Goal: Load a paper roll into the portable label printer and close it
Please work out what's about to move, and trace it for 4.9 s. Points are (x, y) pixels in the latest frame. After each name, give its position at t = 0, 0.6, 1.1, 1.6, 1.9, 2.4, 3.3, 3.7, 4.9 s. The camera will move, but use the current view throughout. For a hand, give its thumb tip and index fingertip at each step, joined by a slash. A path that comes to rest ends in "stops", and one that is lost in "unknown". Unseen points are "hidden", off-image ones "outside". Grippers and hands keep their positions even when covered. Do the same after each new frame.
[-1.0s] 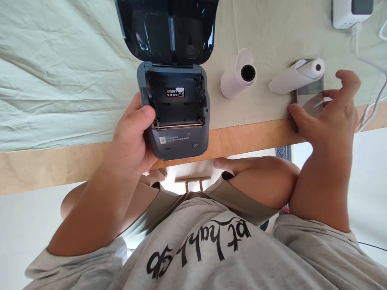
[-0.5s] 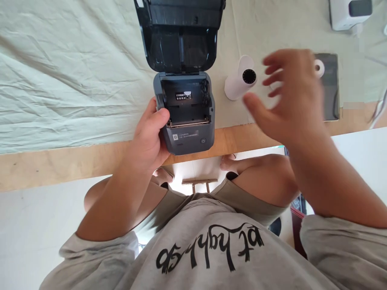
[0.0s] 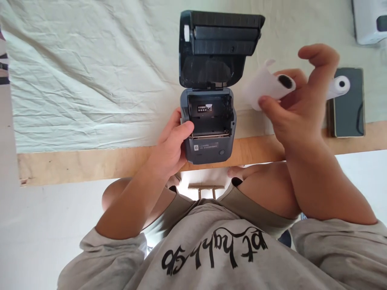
dark portable label printer: (209, 117) (208, 117) (209, 118) (211, 119) (212, 121) (212, 121) (219, 132) (219, 135) (219, 130)
white paper roll with wide black core: (270, 89) (278, 92) (273, 86) (244, 100) (222, 111) (213, 132) (218, 161) (219, 161) (217, 153)
left hand: (190, 118)/(197, 113) (191, 117)/(198, 111) (190, 116)/(198, 114) (196, 118)/(198, 112) (200, 120)/(202, 111) (195, 126)/(202, 112) (213, 142)/(205, 115) (216, 141)/(210, 117) (185, 110)/(210, 116)
right hand: (257, 104)/(286, 64) (280, 97)/(290, 81) (282, 79)/(274, 81) unknown

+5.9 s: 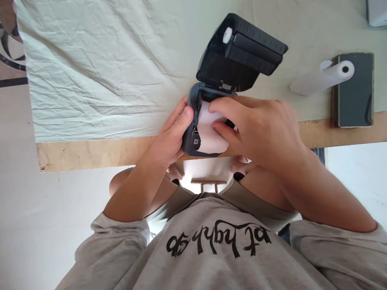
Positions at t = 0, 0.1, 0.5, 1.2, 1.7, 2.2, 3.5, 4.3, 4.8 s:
dark portable label printer: (209, 111) (209, 112) (202, 107) stops
white paper roll with wide black core: (211, 123) (212, 124) (300, 73) (265, 84) (261, 86) stops
white paper roll with narrow core: (322, 78) (322, 78) (322, 78) (322, 78) (322, 78) (322, 78) (322, 78) (274, 115) (243, 139)
left hand: (188, 97)/(210, 100) (189, 98)/(210, 102) (168, 93)/(202, 100) (166, 91)/(205, 101) (167, 89)/(204, 99) stops
right hand: (220, 120)/(215, 116) (220, 124)/(216, 114) (291, 85)/(283, 71) (249, 98)/(264, 82) (261, 150)/(259, 138) (252, 158)/(247, 145) (378, 75)/outside unknown

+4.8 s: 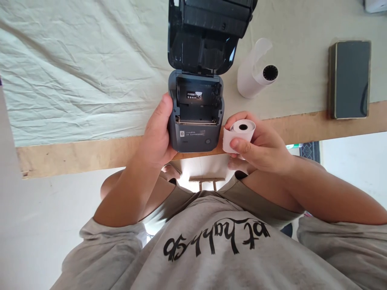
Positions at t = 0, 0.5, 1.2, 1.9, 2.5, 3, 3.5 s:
dark portable label printer: (197, 105) (196, 106) (197, 106) (197, 108) (193, 107) (201, 111) (201, 120)
white paper roll with narrow core: (239, 135) (245, 125) (208, 94) (200, 116) (196, 118) (200, 139) (197, 149)
left hand: (156, 89)/(199, 97) (157, 84)/(200, 94) (186, 106)/(191, 95) (186, 116)/(186, 85) (193, 131)/(174, 80) (197, 135)/(175, 80) (194, 127)/(195, 109)
right hand: (230, 141)/(228, 129) (240, 122)/(229, 115) (202, 107)/(207, 97) (202, 141)/(203, 134) (205, 134)/(219, 96) unknown

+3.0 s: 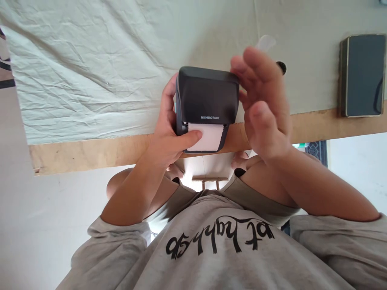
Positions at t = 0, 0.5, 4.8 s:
dark portable label printer: (207, 109) (208, 117) (208, 107)
white paper roll with narrow core: (206, 137) (204, 147) (207, 129)
left hand: (203, 132)/(181, 78) (201, 125)/(201, 106) (186, 105)/(202, 90)

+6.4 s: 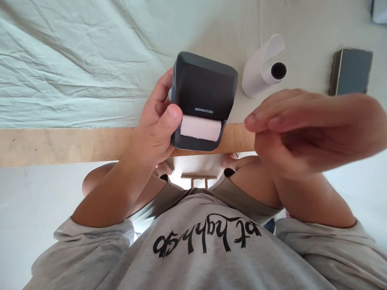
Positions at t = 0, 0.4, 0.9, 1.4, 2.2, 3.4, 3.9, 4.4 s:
dark portable label printer: (203, 101) (199, 101) (207, 102) (209, 107) (204, 104) stops
white paper roll with wide black core: (264, 76) (264, 76) (264, 76) (264, 76) (264, 76) (264, 76) (258, 82) (254, 105)
white paper roll with narrow core: (201, 128) (200, 119) (211, 112) (211, 122) hidden (316, 71) stops
left hand: (173, 98)/(187, 67) (174, 114)/(177, 60) (186, 121)/(188, 64) (189, 115)/(192, 68) (181, 92)/(187, 66) (183, 93)/(191, 67) (182, 95)/(192, 67) (180, 94)/(191, 67)
right hand: (255, 113)/(257, 139) (238, 141)/(222, 120) (231, 91)/(224, 97) (217, 121)/(218, 100) unknown

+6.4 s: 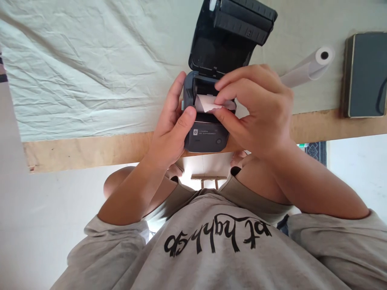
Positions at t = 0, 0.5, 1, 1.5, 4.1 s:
dark portable label printer: (208, 106) (209, 108) (211, 105) (212, 115) (220, 117)
white paper roll with wide black core: (213, 104) (211, 117) (211, 121) (210, 143) (217, 130)
left hand: (194, 104)/(194, 74) (210, 129)/(189, 70) (209, 135)/(186, 70) (203, 127)/(200, 96) (210, 116)/(213, 107)
right hand: (219, 107)/(219, 113) (257, 110)/(272, 68) unknown

